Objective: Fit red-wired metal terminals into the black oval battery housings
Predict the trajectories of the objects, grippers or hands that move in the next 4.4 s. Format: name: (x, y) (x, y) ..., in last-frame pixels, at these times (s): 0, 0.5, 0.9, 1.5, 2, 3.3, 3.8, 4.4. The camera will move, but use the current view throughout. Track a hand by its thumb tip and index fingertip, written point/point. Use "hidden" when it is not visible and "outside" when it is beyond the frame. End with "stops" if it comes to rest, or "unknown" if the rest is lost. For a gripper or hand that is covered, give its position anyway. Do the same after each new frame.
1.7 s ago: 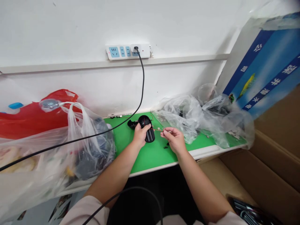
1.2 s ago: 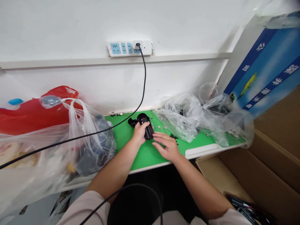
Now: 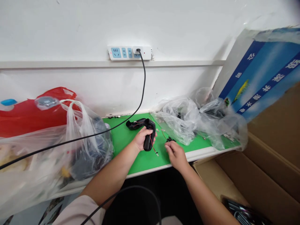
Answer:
black oval battery housing with red wire: (150, 136) (152, 136) (152, 136) (152, 137) (152, 138) (152, 138) (153, 149) (159, 140)
small black plastic piece: (167, 144) (165, 134) (161, 135) (159, 136) (158, 136) hidden hidden hidden
left hand: (153, 131)/(153, 128) (158, 134)/(154, 131) (157, 135)/(154, 131) (158, 136)/(155, 125) (157, 136)/(154, 125) (157, 136)/(154, 130) (160, 149)/(163, 138) (164, 151)/(160, 139)
right hand: (166, 146)/(163, 146) (166, 135)/(166, 131) (162, 136)/(161, 134) (160, 137)/(159, 135) (159, 137)/(158, 137) unknown

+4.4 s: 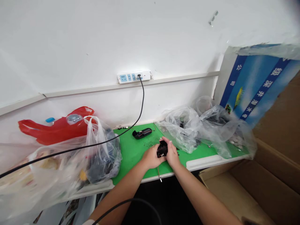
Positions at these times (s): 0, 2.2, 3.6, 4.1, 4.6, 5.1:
black oval battery housing with red wire: (142, 133) (139, 130) (156, 139) (158, 140) stops
right hand: (170, 142)/(162, 138) (141, 138)/(142, 125) (163, 142)/(161, 141) stops

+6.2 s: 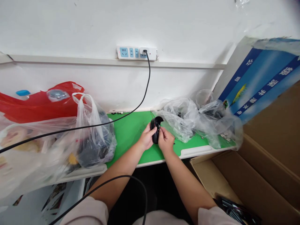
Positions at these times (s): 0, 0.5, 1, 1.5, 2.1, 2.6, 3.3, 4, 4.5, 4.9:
black oval battery housing with red wire: (156, 129) (156, 130) (154, 130) (150, 128) (149, 128) (148, 129) (147, 120) (145, 123) stops
small black plastic piece: hidden hidden hidden hidden hidden (165, 141) (155, 107) (152, 116) (153, 117) (152, 119)
left hand: (157, 128)/(156, 123) (158, 128)/(157, 123) (157, 128)/(155, 122) (155, 126)/(152, 125) (152, 125)/(151, 125) (151, 126)/(150, 124) (151, 116)/(148, 113) (148, 116)/(144, 115) (150, 118)/(143, 114) (151, 119)/(145, 114)
right hand: (161, 131)/(159, 127) (161, 131)/(159, 128) (159, 132)/(157, 128) (155, 134)/(154, 129) (172, 143)/(169, 140) (168, 143)/(165, 144) (156, 108)/(157, 107) (153, 117)/(151, 114) (153, 119)/(153, 117) (153, 119)/(153, 119)

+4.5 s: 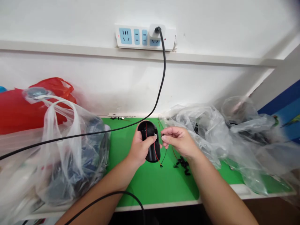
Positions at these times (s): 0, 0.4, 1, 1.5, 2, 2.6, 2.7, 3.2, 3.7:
black oval battery housing with red wire: (150, 141) (152, 142) (151, 141) (150, 141) (150, 141) (162, 155) (161, 156) (164, 141) (163, 140)
left hand: (158, 137)/(149, 126) (159, 138)/(151, 126) (158, 137)/(148, 122) (156, 137)/(149, 124) (156, 138)/(148, 124) (171, 154)/(169, 143) (172, 156)/(169, 142) (170, 151)/(166, 139) (169, 150)/(163, 136)
right hand: (162, 139)/(162, 135) (162, 139)/(162, 137) (158, 138)/(158, 141) (158, 142)/(154, 143) (156, 142)/(153, 142) (169, 125)/(158, 125) (167, 126)/(156, 132) (172, 126)/(159, 125) (176, 128)/(157, 125)

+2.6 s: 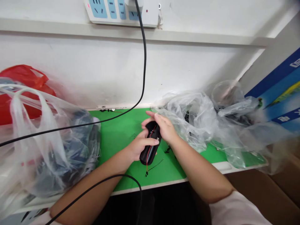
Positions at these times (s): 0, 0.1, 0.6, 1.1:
black oval battery housing with red wire: (150, 143) (150, 144) (153, 130) (152, 129)
left hand: (159, 141)/(158, 131) (161, 143)/(159, 130) (159, 139)/(156, 128) (158, 138)/(153, 126)
right hand: (156, 113)/(146, 115) (155, 114)/(145, 121) (160, 114)/(148, 114) (163, 116)/(145, 115)

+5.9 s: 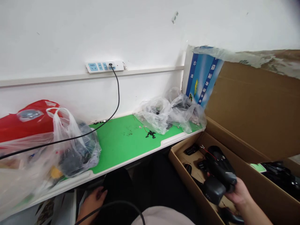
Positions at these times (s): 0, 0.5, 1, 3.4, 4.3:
large bunch of black battery housings: (219, 174) (221, 159) (192, 121) (119, 125) (119, 125)
left hand: (108, 190)/(105, 189) (176, 168)/(181, 177) (169, 130)/(184, 133) (119, 130)/(115, 128) (118, 132)/(115, 130)
right hand: (222, 174)/(215, 169) (225, 158)/(216, 152) (194, 116)/(184, 115) (206, 202)/(202, 187) (208, 163)/(205, 160)

